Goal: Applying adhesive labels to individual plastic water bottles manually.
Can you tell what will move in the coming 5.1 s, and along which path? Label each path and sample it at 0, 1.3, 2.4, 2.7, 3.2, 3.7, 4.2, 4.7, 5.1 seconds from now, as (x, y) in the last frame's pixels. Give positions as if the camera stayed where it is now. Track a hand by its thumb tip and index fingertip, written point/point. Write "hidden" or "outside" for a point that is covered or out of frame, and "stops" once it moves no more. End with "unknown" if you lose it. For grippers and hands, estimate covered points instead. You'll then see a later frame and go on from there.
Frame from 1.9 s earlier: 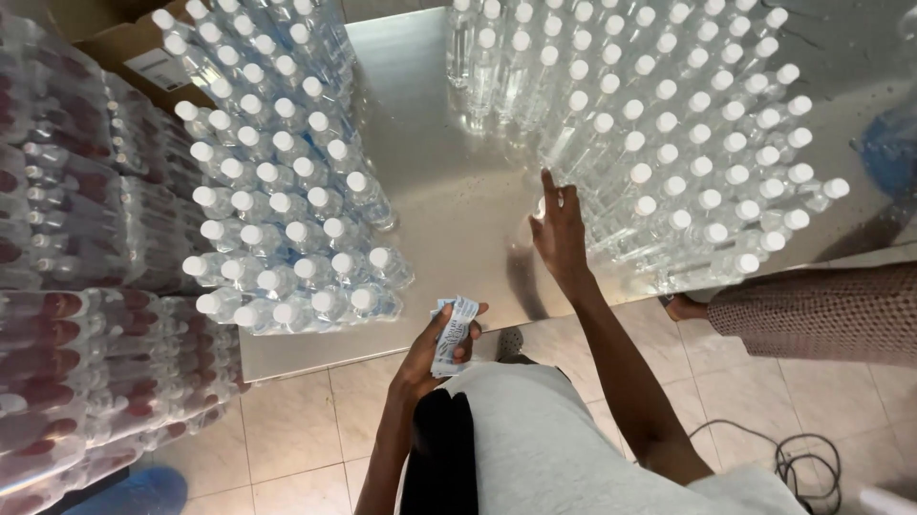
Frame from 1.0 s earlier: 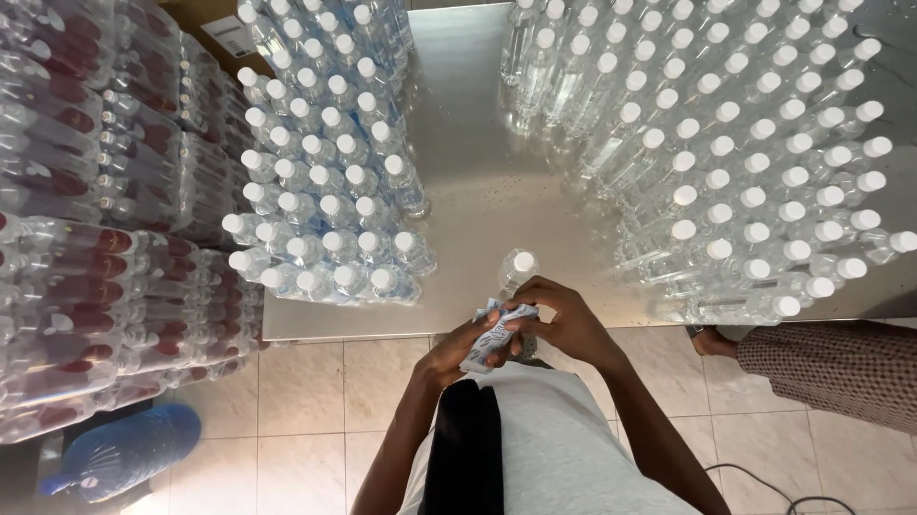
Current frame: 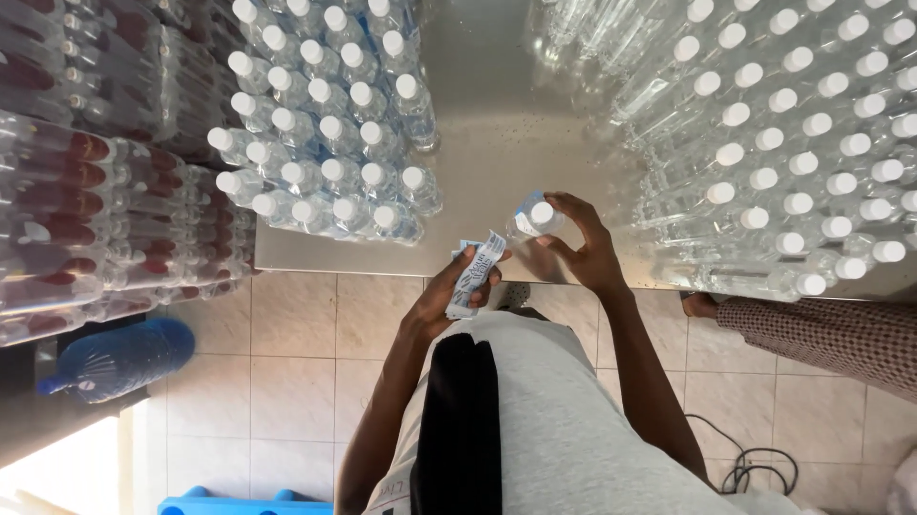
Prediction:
stack of blue and white labels: (474, 276) (419, 291) (478, 275) (487, 291) (484, 285) (481, 275) (490, 282) (477, 272) (476, 276)
clear water bottle with white cap: (673, 114) (673, 114) (531, 221) stops
blue and white bottle label: hidden hidden hidden (506, 272) (529, 255) (540, 276) (507, 265) (563, 216) (549, 214)
left hand: (470, 246)/(506, 255) (407, 267)/(450, 264) (480, 241)/(511, 262) (493, 261)/(524, 276) (489, 251)/(516, 280) (485, 233)/(521, 270) (492, 236)/(533, 273) (474, 231)/(513, 262) (472, 238)/(511, 251)
right hand: (537, 239)/(549, 199) (515, 146)/(534, 105) (532, 231)/(529, 190) (505, 282)/(504, 259) (536, 255)/(538, 233) (528, 278)/(523, 273) (516, 261)/(511, 253) (552, 215)/(551, 202) (560, 202)/(554, 191)

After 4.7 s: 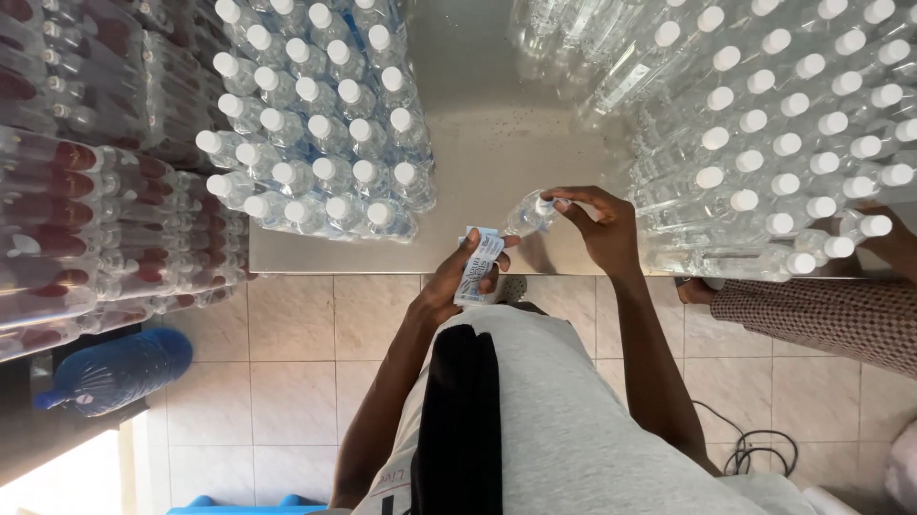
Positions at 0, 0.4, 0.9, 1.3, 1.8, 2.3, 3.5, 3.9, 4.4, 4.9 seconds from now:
stack of blue and white labels: (479, 266) (476, 271) (474, 272) (471, 274) (459, 280) (439, 282) (418, 301) (469, 304) (536, 313) (561, 330)
clear water bottle with white cap: (533, 215) (533, 215) (533, 215) (533, 215) (531, 212) (532, 207) (426, 164) stops
clear water bottle with white cap: hidden hidden hidden hidden hidden hidden (675, 200) (606, 209) (563, 239) (557, 239)
blue and white bottle label: (562, 206) (547, 205) (542, 203) (540, 208) (520, 217) (517, 213) (432, 175) stops
left hand: (474, 225)/(514, 254) (471, 233)/(510, 244) (467, 237)/(505, 245) (465, 240)/(501, 247) (451, 245)/(489, 250) (428, 250)/(467, 254) (415, 269)/(453, 282) (473, 267)/(509, 281) (534, 276)/(570, 286) (569, 300)/(588, 303)
right hand: (551, 206)/(549, 193) (558, 193)/(552, 182) (539, 231)/(557, 189) (538, 227)/(570, 173) (515, 236)/(541, 199) (513, 234)/(530, 204) (641, 212)/(708, 202) (600, 202)/(628, 172) (547, 259)/(572, 202) (586, 314)/(582, 304)

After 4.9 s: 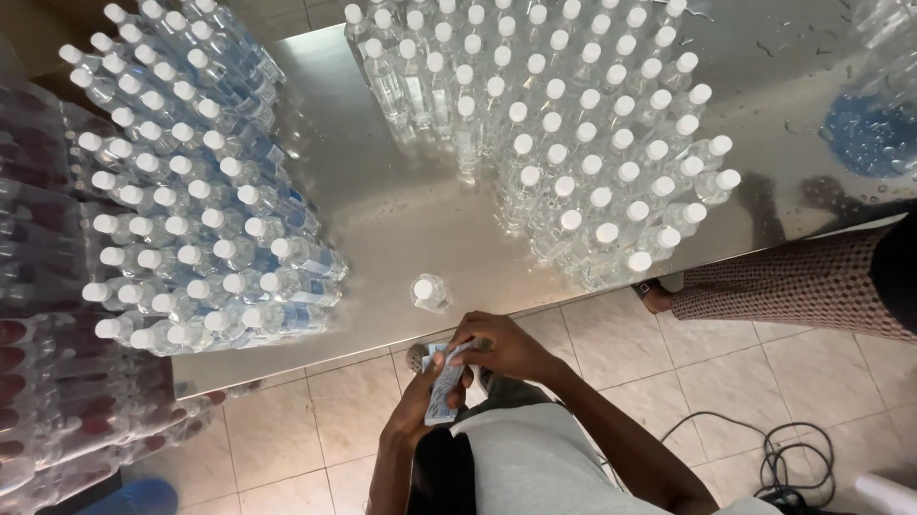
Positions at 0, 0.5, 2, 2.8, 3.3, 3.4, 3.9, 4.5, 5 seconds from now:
stack of blue and white labels: (443, 383) (402, 385) (340, 406) (260, 403) (202, 412) (211, 415) (363, 369) (391, 353) (415, 349)
clear water bottle with white cap: (428, 293) (428, 293) (400, 311) (222, 371) (161, 378) stops
clear water bottle with white cap: hidden hidden hidden hidden hidden hidden (470, 223) (415, 279) (415, 279)
blue and white bottle label: (456, 358) (435, 309) (394, 317) (244, 369) (203, 372) stops
left hand: (438, 352)/(470, 349) (396, 350)/(437, 354) (324, 379)/(365, 368) (222, 401)/(241, 376) (157, 415)/(181, 389) (166, 413)/(191, 388) (338, 345)/(374, 329) (371, 324)/(418, 315) (412, 315)/(446, 327)
right hand: (452, 362)/(450, 353) (444, 299)/(442, 285) (403, 332)/(417, 304) (264, 381)/(254, 347) (340, 336)/(330, 320) (428, 300)/(427, 277) (470, 226)/(478, 188) (429, 284)/(432, 246) (441, 331)/(442, 315)

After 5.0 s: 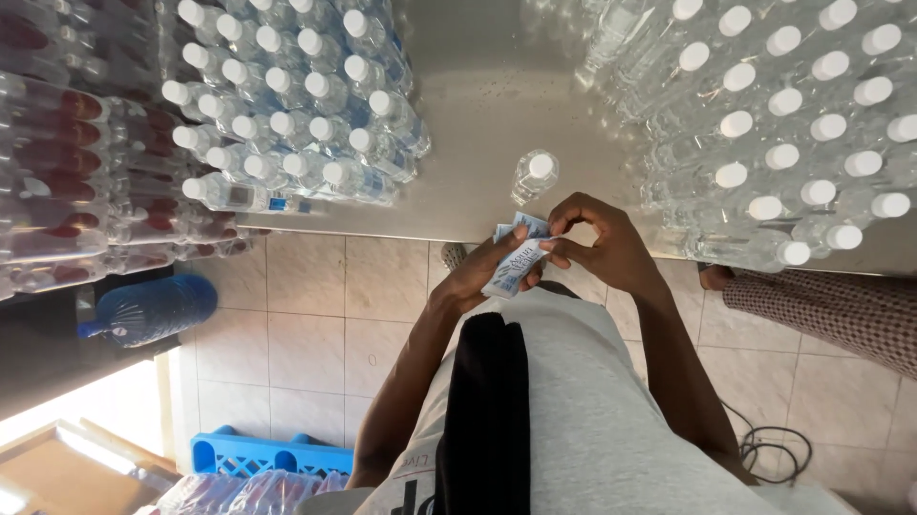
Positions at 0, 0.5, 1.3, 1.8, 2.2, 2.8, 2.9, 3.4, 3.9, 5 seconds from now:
stack of blue and white labels: (516, 257) (487, 245) (456, 251) (426, 257) (414, 264) (342, 265) (320, 260) (303, 255) (415, 252) (477, 271)
clear water bottle with white cap: (534, 175) (534, 175) (525, 173) (526, 168) (449, 201) (321, 224) (289, 221) (266, 209) stops
clear water bottle with white cap: hidden hidden hidden hidden hidden hidden hidden hidden (622, 103) (494, 200)
blue and white bottle label: (524, 257) (542, 166) (511, 179) (507, 177) (433, 208) (322, 230) (293, 228) (284, 212) stops
left hand: (529, 220)/(556, 245) (485, 210)/(522, 215) (454, 219)/(488, 222) (419, 226)/(456, 228) (403, 235)/(432, 235) (314, 243)/(343, 236) (290, 236)/(325, 230) (271, 240)/(296, 229) (403, 224)/(439, 218) (482, 234)/(512, 253)
right hand: (544, 246)/(551, 229) (561, 158)/(561, 150) (527, 193)/(561, 142) (515, 197)/(538, 166) (452, 223)/(467, 196) (343, 238)/(340, 202) (331, 231)/(316, 196) (513, 157)/(515, 147) (602, 94)/(649, 70) (518, 239)/(523, 222)

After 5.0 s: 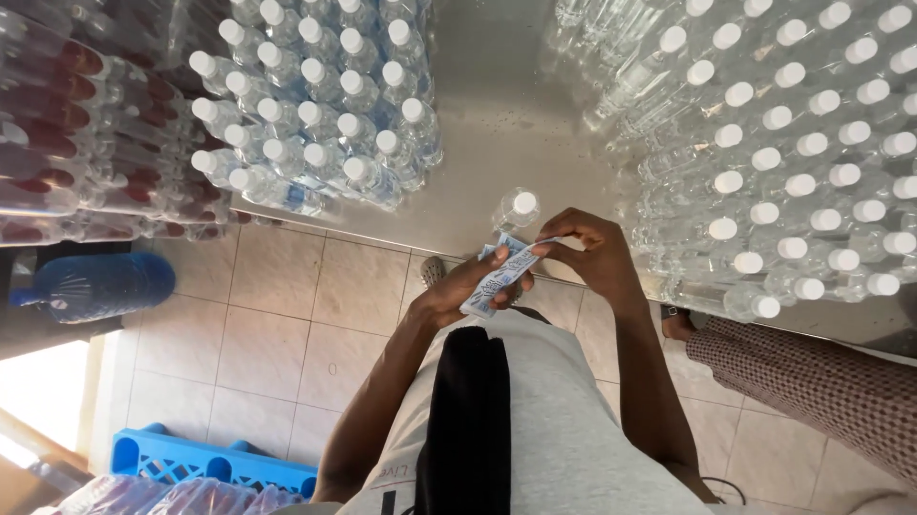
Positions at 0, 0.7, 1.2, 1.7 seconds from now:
stack of blue and white labels: (497, 278) (445, 266) stops
blue and white bottle label: (517, 262) (528, 217) (512, 213) (505, 221)
left hand: (509, 242)/(532, 265) (440, 234)/(475, 236) (439, 234)/(473, 237) (439, 235)/(469, 242)
right hand: (536, 254)/(542, 238) (535, 202)/(528, 193) (520, 236)/(531, 179) (509, 239)/(526, 202)

